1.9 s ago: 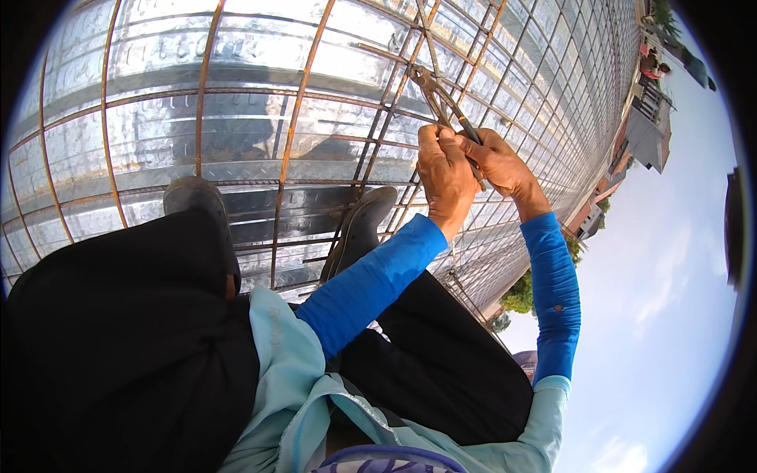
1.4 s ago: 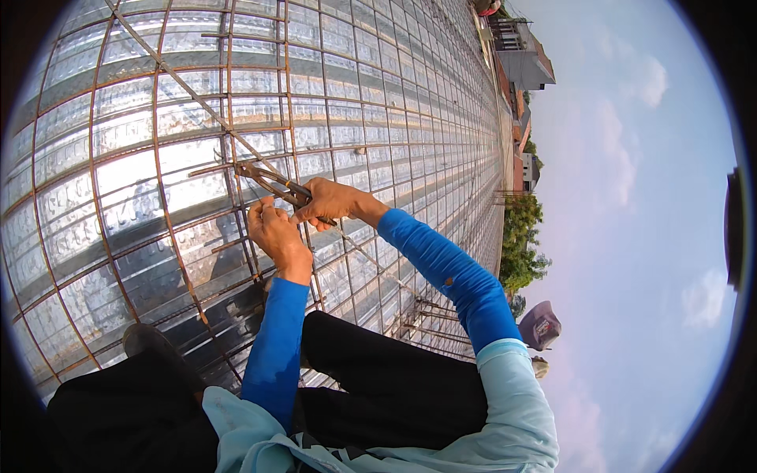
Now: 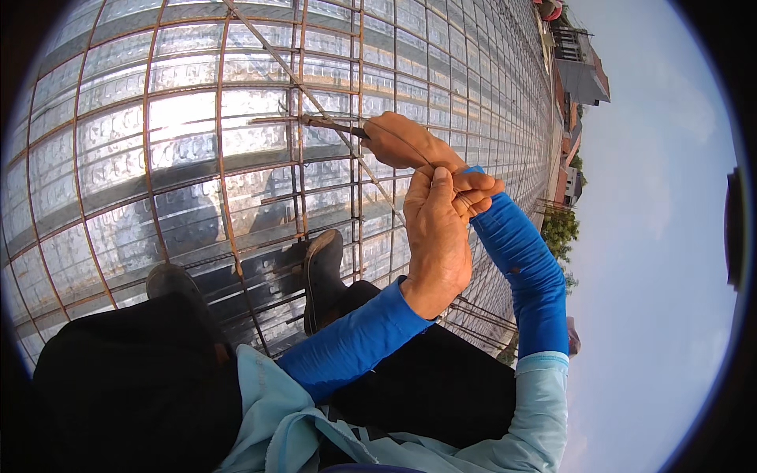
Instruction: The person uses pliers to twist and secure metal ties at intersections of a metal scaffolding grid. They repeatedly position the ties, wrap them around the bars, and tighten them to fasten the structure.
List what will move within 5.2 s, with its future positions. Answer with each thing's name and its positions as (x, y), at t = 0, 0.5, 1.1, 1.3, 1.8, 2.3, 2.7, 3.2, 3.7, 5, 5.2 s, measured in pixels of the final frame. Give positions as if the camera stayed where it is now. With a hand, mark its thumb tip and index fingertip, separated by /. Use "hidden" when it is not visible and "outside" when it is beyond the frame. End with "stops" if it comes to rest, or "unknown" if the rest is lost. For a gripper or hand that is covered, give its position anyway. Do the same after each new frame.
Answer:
metal tying pliers: (348, 129) (344, 133) (343, 132) (336, 122) (334, 115) (341, 130) (338, 140) (336, 126) (337, 135) (347, 140) (339, 133)
left hand: (422, 158)/(440, 164) (349, 138)/(368, 149) (328, 115)/(338, 128) (327, 110)/(338, 123) (315, 114)/(330, 135) (333, 127)/(339, 134) (332, 138)/(341, 141) (340, 117)/(339, 133) (314, 114)/(328, 119) (319, 118)/(330, 122) (322, 118)/(336, 123)
right hand: (361, 149)/(367, 144) (353, 143)/(368, 154) (363, 152)/(373, 142) (366, 133)/(362, 114) (366, 110)/(367, 107) (359, 139)/(374, 153) (353, 163)/(367, 174) (375, 138)/(375, 129) (357, 148)/(365, 168) (414, 180)/(435, 177) (380, 170)/(370, 128)

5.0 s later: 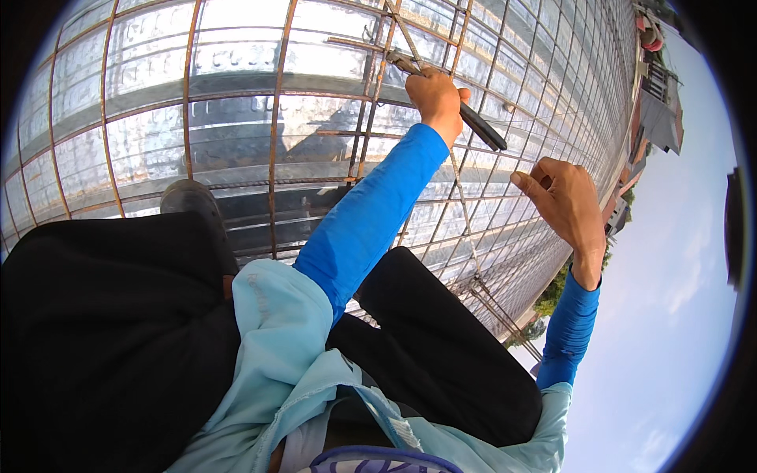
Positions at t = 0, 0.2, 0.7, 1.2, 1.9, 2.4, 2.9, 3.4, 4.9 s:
metal tying pliers: (450, 101) (445, 90) (445, 91) (442, 95) (446, 94) (447, 99) (452, 113) (455, 133) (450, 197)
left hand: (427, 65)/(437, 75) (431, 67)/(443, 78) (427, 57)/(437, 77) (425, 67)/(441, 76) (431, 69)/(440, 79) (437, 66)/(441, 82) (448, 73)/(445, 84) (439, 68)/(463, 86) (494, 163)/(488, 153)
right hand: (511, 175)/(532, 182) (478, 148)/(486, 99) (463, 135)/(474, 136) (467, 138)/(475, 124) (461, 126)/(468, 145) (469, 130)/(471, 144) (461, 172)/(454, 159) (468, 208)/(460, 172) (494, 219)/(483, 210)

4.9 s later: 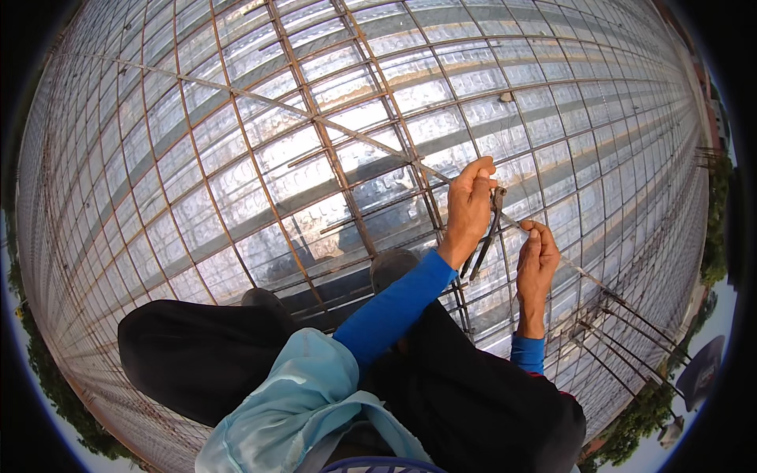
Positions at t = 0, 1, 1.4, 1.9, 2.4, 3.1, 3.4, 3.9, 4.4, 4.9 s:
thin metal tie wire: (506, 203) (486, 194) (481, 209) (463, 215) (487, 208) (484, 222) (501, 235) (511, 235) (505, 233) (525, 253)
left hand: (489, 172)/(488, 163) (461, 137)/(481, 141) (476, 146)/(488, 157) (457, 155)/(469, 163) (457, 150)/(473, 159) (473, 159)/(480, 159) (502, 177)/(509, 173) (499, 175)/(506, 181) (504, 183)/(509, 185) (520, 204)/(525, 228)
right hand: (533, 229)/(520, 225) (507, 254)/(489, 252) (489, 279)/(474, 289) (471, 277)/(470, 264) (503, 265)/(494, 261) (500, 273)/(484, 274) (502, 287)/(488, 288) (520, 283)/(507, 282) (493, 285)/(489, 279) (534, 274)/(516, 281)

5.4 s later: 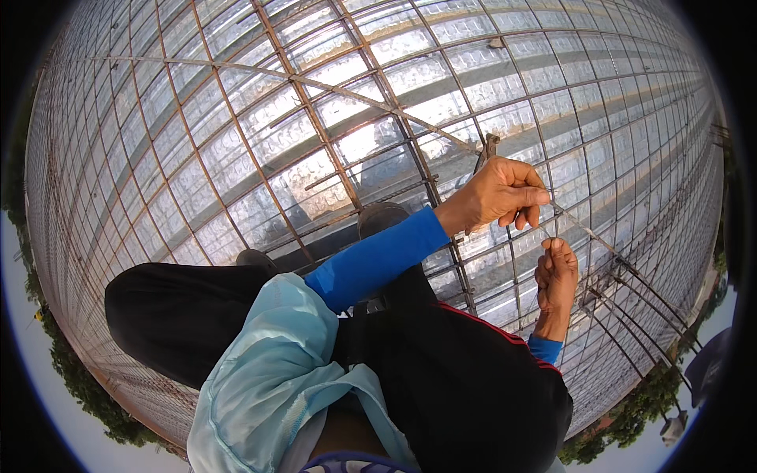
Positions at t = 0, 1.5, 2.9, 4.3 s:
thin metal tie wire: (554, 220) outside (325, 8) (322, 15)
left hand: (544, 196)/(544, 207) outside outside/(281, 6) outside
right hand: (557, 240)/(545, 245) (590, 10)/(581, 19) (420, 15)/(414, 6) (353, 24)/(343, 38)

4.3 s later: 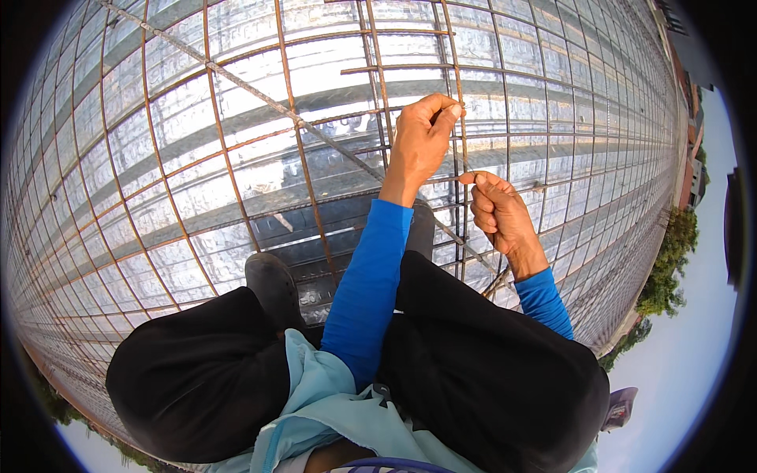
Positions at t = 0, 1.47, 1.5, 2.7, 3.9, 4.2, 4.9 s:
thin metal tie wire: (459, 147) (498, 197) (497, 198) (531, 163) (470, 101) (457, 103) (467, 94)
left hand: (458, 108)/(460, 115) (488, 133)/(495, 153) (487, 134)/(493, 153) (523, 148)/(508, 175) (440, 117)/(441, 119) (427, 120)/(429, 118) (448, 109)/(446, 112)
right hand: (481, 176)/(463, 180) (513, 226)/(510, 220) (508, 228)/(506, 221) (550, 174)/(544, 180) (507, 102)/(506, 99) (492, 101)/(482, 93) (491, 90)/(490, 85)

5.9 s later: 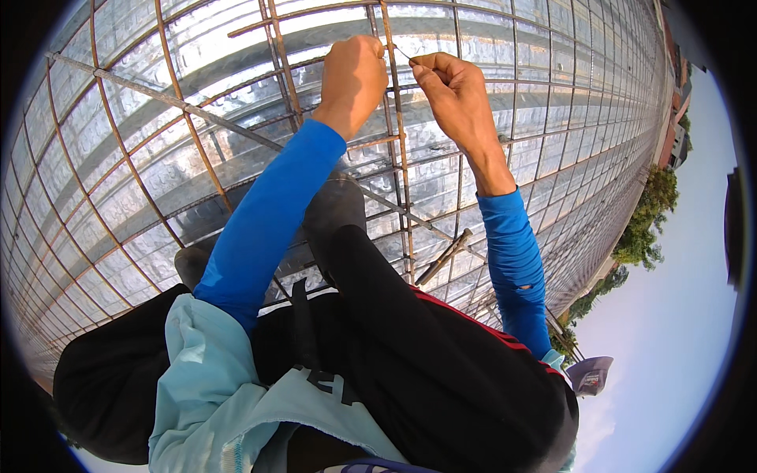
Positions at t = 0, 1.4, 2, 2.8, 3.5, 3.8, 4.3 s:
thin metal tie wire: (401, 52) (398, 71) hidden hidden (391, 45) (393, 42) hidden
left hand: (376, 63)/(377, 63) (409, 36)/(411, 31) (420, 47)/(422, 43) (369, 54)/(368, 52) (369, 50)/(379, 45) (375, 40)/(379, 41) (410, 27)/(414, 29)
right hand: (420, 69)/(412, 70) (405, 85)/(398, 78) (360, 96)/(361, 93) (327, 87)/(322, 89) (408, 54)/(407, 46) (404, 60)/(405, 49) (391, 55)/(401, 55)

